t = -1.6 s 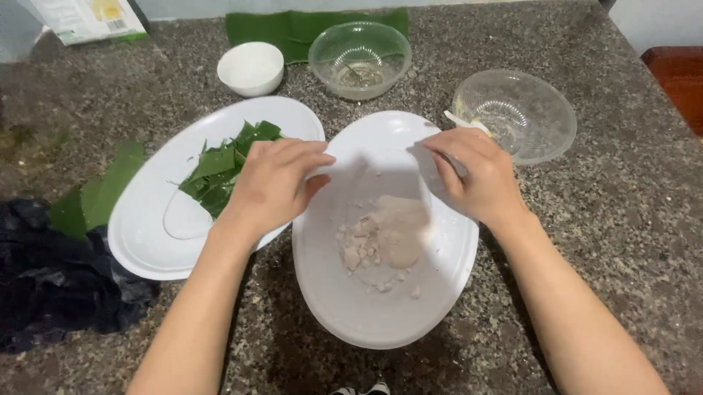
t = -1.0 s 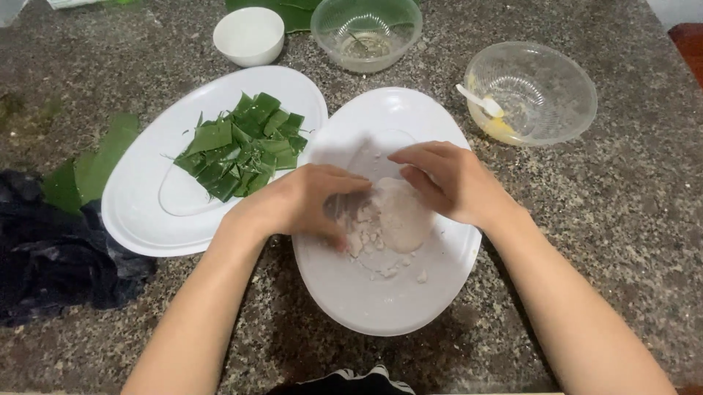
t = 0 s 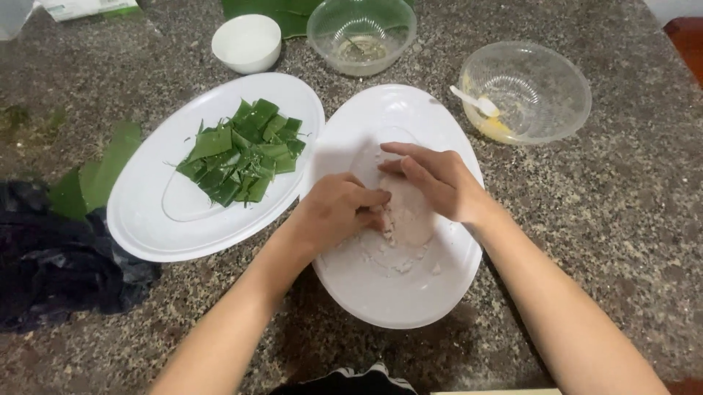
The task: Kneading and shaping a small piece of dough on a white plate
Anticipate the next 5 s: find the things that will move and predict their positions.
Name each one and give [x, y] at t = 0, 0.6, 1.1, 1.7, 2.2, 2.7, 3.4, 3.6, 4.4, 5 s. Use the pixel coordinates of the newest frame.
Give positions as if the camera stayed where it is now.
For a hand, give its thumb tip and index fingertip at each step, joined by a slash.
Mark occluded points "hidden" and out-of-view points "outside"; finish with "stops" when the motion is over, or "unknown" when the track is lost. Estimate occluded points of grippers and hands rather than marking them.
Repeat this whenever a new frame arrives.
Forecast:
pale lump of dough: [404, 213] [410, 215] [410, 215] [408, 214] [410, 213] [407, 199] [398, 198] [405, 205] [403, 218] [409, 222]
left hand: [383, 221]/[389, 202] [390, 223]/[397, 194] [383, 220]/[397, 203] [381, 222]/[389, 206] [375, 229]/[388, 212] [359, 223]/[390, 207] [366, 181]/[382, 168] [440, 112]/[411, 86] [287, 18]/[282, 20] [256, 49]/[258, 50]
right hand: [406, 161]/[382, 161] [409, 259]/[394, 165] [404, 247]/[391, 165] [401, 244]/[390, 168] [399, 245]/[387, 167] [384, 221]/[388, 169] [394, 219]/[393, 162] [397, 222]/[397, 162] [398, 211]/[397, 161] [447, 198]/[438, 140]

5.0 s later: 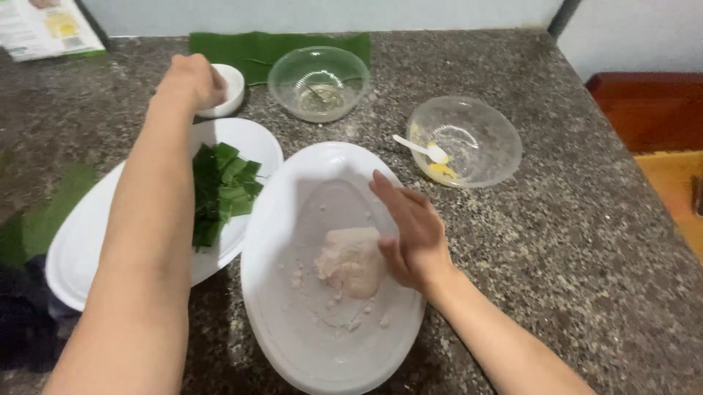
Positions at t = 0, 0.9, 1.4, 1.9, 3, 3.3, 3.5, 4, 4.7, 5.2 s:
pale lump of dough: [351, 261] [369, 263] [365, 270] [366, 267] [365, 264] [361, 264] [360, 269] [354, 270] [346, 267] [347, 266]
left hand: [219, 91]/[222, 91] [350, 288]/[372, 238] [342, 294]/[369, 242] [351, 319]/[373, 240] [333, 276]/[367, 239] [333, 281]/[370, 243] [336, 285]/[370, 244] [346, 283]/[360, 254] [329, 273]/[339, 249] [296, 298]/[329, 228]
right hand: [384, 238]/[379, 183] [442, 176]/[392, 172] [453, 172]/[396, 172] [451, 170]/[395, 174] [450, 170]/[396, 176] [439, 177]/[393, 176] [379, 220]/[367, 185] [348, 312]/[337, 202] [332, 276]/[338, 192] [332, 287]/[337, 196]

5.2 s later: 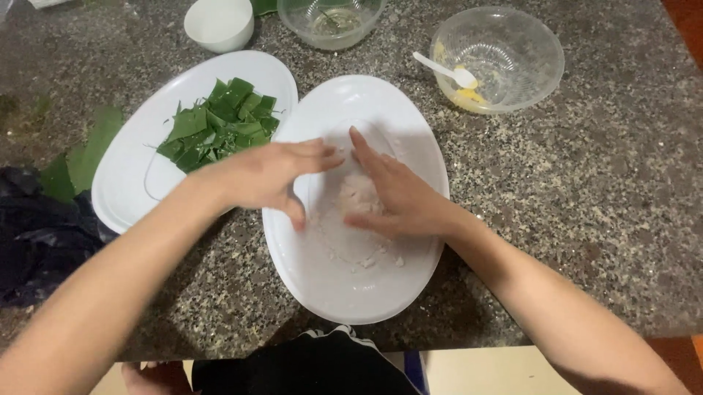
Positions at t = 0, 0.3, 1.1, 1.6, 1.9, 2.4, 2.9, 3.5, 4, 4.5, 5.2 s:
pale lump of dough: [361, 201] [357, 203] [363, 207] [358, 203] [360, 206] [358, 203] [369, 203] [365, 205] [364, 209] [368, 214] [370, 214]
left hand: [314, 234]/[345, 166] [323, 227]/[347, 156] [354, 214]/[355, 175] [322, 247]/[325, 185] [332, 247]/[313, 216] [332, 245]/[321, 237] [347, 190]/[344, 190] [361, 209]/[364, 179] [366, 196]/[362, 183] [356, 195]/[327, 156] [351, 243]/[350, 190]
right hand: [349, 223]/[351, 132] [354, 252]/[345, 138] [349, 245]/[336, 146] [352, 244]/[335, 149] [354, 240]/[336, 144] [353, 244]/[339, 145] [359, 248]/[342, 134] [355, 233]/[341, 131] [354, 235]/[337, 136] [348, 209]/[329, 140] [354, 208]/[337, 138]

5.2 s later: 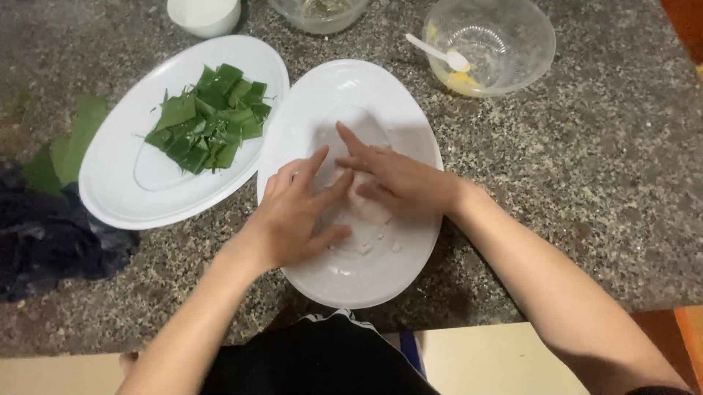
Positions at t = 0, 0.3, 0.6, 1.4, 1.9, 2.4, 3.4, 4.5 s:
left hand: [353, 228]/[350, 175] [341, 252]/[341, 166] [340, 246]/[337, 190] [328, 200]/[325, 193] [341, 217]/[334, 176] [377, 240]/[337, 169] [337, 210]/[304, 156] [348, 261]/[359, 239]
right hand: [355, 193]/[336, 123] [352, 212]/[329, 128] [363, 245]/[338, 129] [364, 230]/[341, 127] [370, 224]/[342, 126] [364, 228]/[332, 135] [364, 223]/[341, 138] [363, 221]/[346, 128]

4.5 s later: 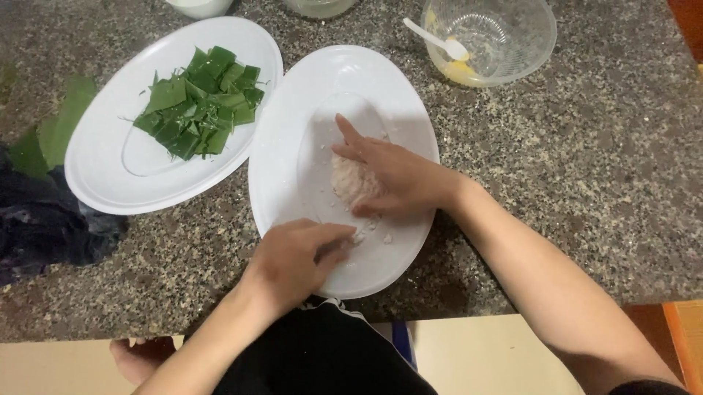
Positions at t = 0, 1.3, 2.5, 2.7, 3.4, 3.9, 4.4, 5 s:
pale lump of dough: [356, 180] [370, 174] [381, 188] [381, 185] [379, 181] [387, 195] [353, 171] [359, 173]
left hand: [339, 250]/[350, 228] [366, 196]/[376, 170] [396, 230]/[396, 158] [397, 220]/[394, 159] [401, 218]/[391, 143] [419, 231]/[408, 158] [397, 205]/[404, 212] [390, 227]/[397, 228]
right hand: [355, 210]/[338, 115] [467, 76]/[417, 31] [408, 104]/[414, 85] [408, 115]/[415, 88] [404, 113]/[407, 95] stops

